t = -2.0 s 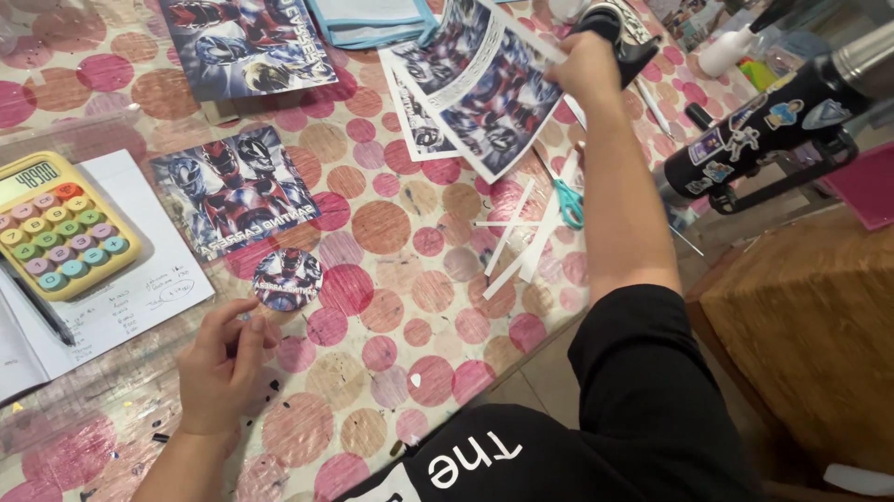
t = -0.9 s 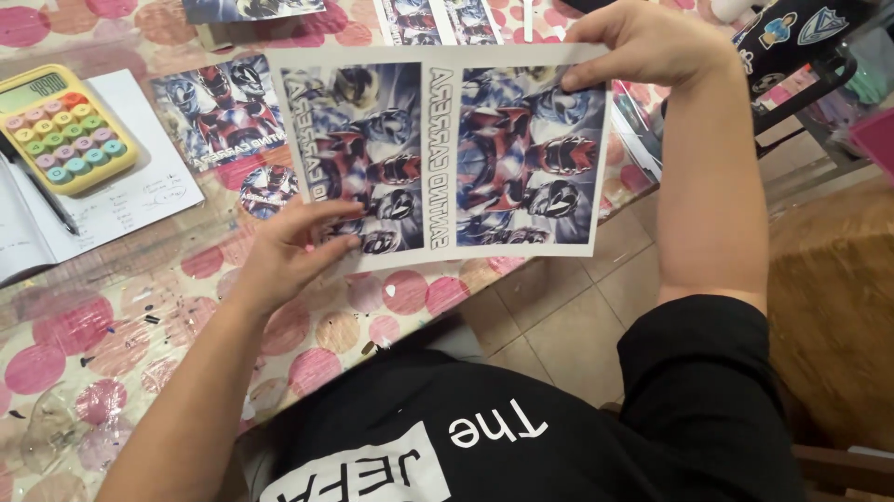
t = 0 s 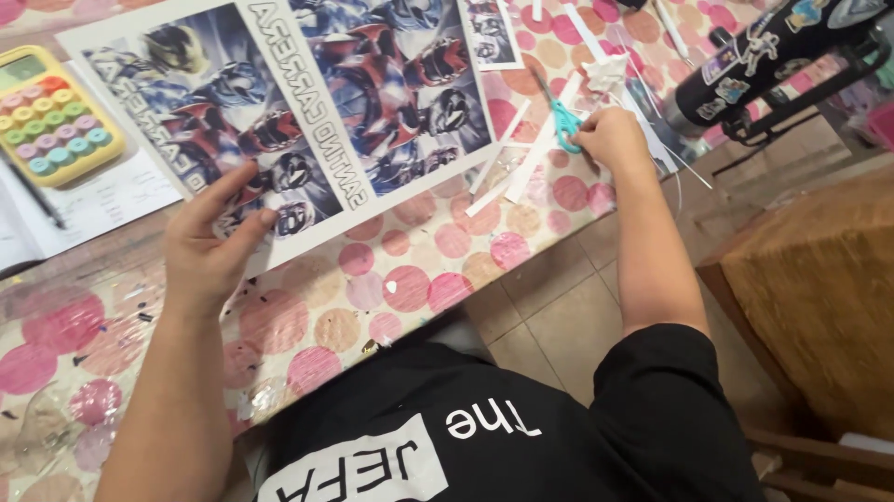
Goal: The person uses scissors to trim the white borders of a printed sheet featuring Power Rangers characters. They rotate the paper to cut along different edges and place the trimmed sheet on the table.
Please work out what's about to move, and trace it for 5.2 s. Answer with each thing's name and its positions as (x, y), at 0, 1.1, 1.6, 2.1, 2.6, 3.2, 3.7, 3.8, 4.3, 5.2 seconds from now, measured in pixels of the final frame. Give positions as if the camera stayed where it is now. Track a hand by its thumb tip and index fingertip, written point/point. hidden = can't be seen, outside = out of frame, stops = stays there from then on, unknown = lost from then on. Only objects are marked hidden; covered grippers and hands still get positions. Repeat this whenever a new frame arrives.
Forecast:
Power Rangers printed sheet: (300, 112) (326, 99) (405, 82) (377, 162) (333, 185) (253, 113) (246, 128) (256, 132) (258, 127) (239, 139)
teal-handled scissors: (560, 114) (537, 113) (582, 10) (455, 27) (580, 49) (437, 290) (418, 254) (417, 249) (434, 249) (424, 253)
left hand: (273, 214)/(250, 167) (319, 241)/(280, 197) (259, 217)/(184, 195) (308, 252)/(321, 233) (267, 234)/(263, 200) (209, 219)/(161, 165) (216, 221)/(148, 160) (221, 227)/(154, 165) (216, 231)/(191, 189) (218, 237)/(168, 191)
right hand: (572, 139)/(579, 141) (476, 156)/(492, 124) (494, 26)/(569, 61) (445, 89)/(440, 14) (540, 130)/(572, 45) (441, 342)/(431, 333) (410, 292)/(411, 300) (409, 291)/(410, 299) (420, 289)/(419, 287) (411, 296)/(411, 297)

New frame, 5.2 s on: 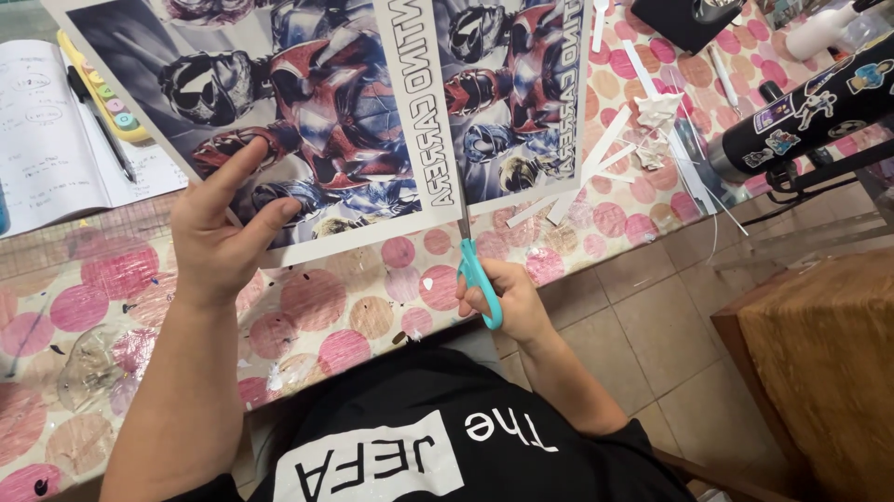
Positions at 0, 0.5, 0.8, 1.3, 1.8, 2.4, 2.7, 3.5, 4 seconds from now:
left hand: (291, 207)/(258, 157) (295, 211)/(254, 156) (298, 213)/(253, 157) (297, 212)/(253, 155) (298, 215)/(254, 157) (299, 217)/(255, 160) (299, 218)/(255, 161) (303, 225)/(259, 167) (308, 225)/(272, 170)

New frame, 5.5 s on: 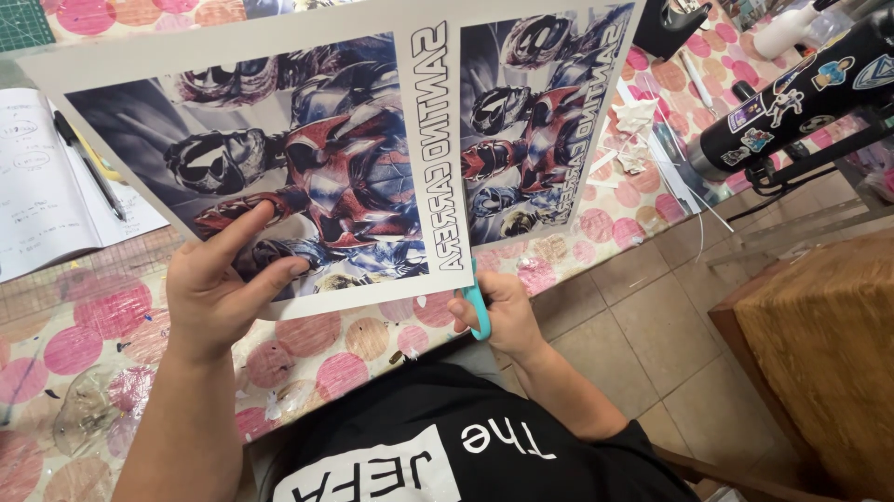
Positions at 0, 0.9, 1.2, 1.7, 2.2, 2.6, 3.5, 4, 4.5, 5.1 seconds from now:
Power Rangers printed sheet: (328, 170) (344, 185) (355, 198) (351, 193) (344, 201) (365, 212) (363, 216) (363, 218) (362, 220) (372, 229)
teal-handled scissors: (476, 296) (483, 292) (487, 290) (487, 292) (488, 281) (493, 281) (493, 291) (492, 292) (492, 295) (497, 288)
left hand: (303, 267)/(267, 216) (315, 273)/(285, 221) (323, 282)/(298, 229) (324, 280)/(298, 225) (307, 285)/(294, 222) (321, 294)/(318, 228) (324, 298)/(317, 234) (324, 300)/(318, 234) (324, 300)/(319, 234) (331, 304)/(334, 239)
right hand: (444, 303)/(453, 309) (446, 309)/(458, 298) (450, 299)/(459, 277) (448, 299)/(456, 284) (483, 319)/(474, 325) (467, 298)/(460, 286) (458, 290)/(459, 274) (458, 286)/(457, 274) (459, 285)/(454, 272) (467, 279)/(460, 274)

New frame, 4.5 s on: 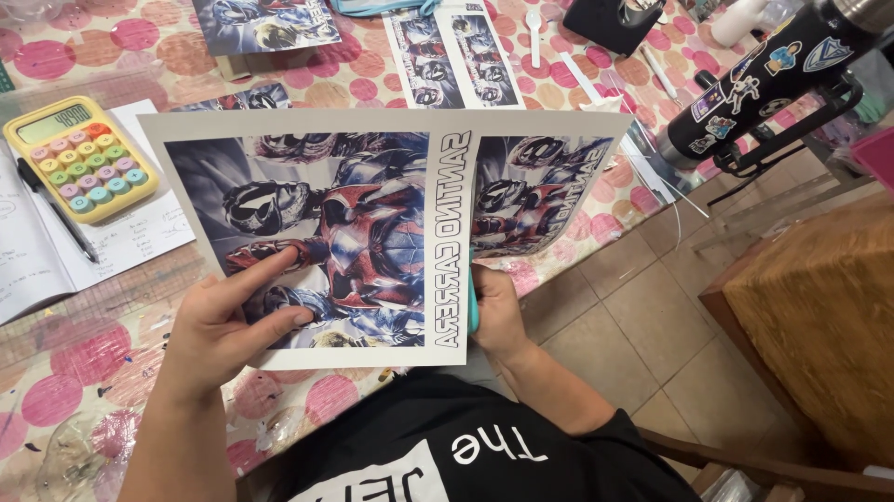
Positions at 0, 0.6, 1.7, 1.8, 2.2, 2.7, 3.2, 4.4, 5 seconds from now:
Power Rangers printed sheet: (335, 237) (347, 246) (359, 255) (359, 255) (358, 251) (314, 208) (309, 207) (305, 154) (307, 174)
teal-handled scissors: (474, 300) (478, 292) (481, 289) (481, 288) (479, 276) (427, 215) (438, 156) (511, 190) (528, 206)
smaller Power Rangers print piece: hidden hidden hidden hidden hidden (429, 141) (384, 249) stops
left hand: (304, 321)/(293, 255) (311, 324)/(309, 259) (312, 327)/(312, 262) (312, 328)/(311, 261) (311, 325)/(311, 259) (307, 281)/(285, 223) (307, 274)/(283, 216) (304, 268)/(297, 228) (282, 260)/(264, 221)
right hand: (439, 292)/(434, 280) (447, 286)/(441, 281) (445, 286)/(445, 269) (445, 284)/(446, 269) (454, 262)/(444, 256) (393, 214)/(398, 222) (422, 171)/(413, 188) (437, 189)/(484, 163) (472, 203)/(494, 187)

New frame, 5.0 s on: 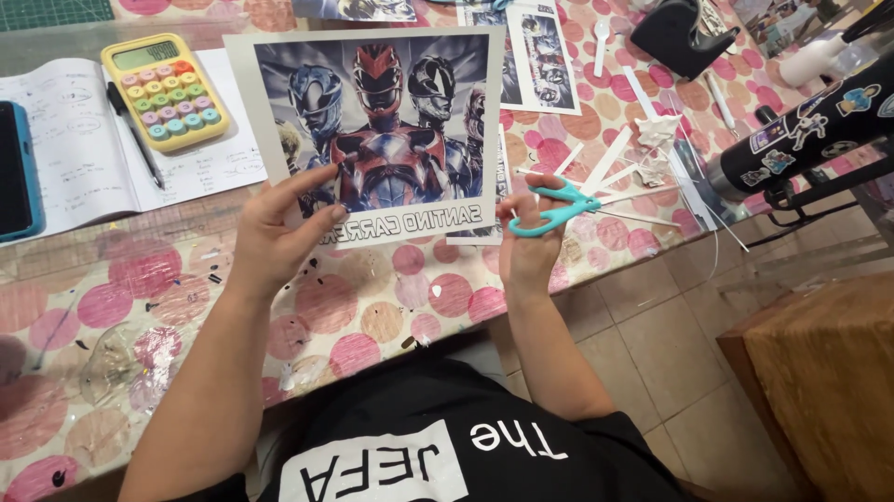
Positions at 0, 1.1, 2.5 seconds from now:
Power Rangers printed sheet: (374, 137) (350, 128) (323, 115)
teal-handled scissors: (576, 205) (563, 205) (462, 253)
left hand: (336, 214)/(328, 174) (322, 204)/(307, 158) (288, 202)/(261, 149)
right hand: (521, 193)/(545, 182) (530, 198)/(528, 191) (449, 286)/(439, 291)

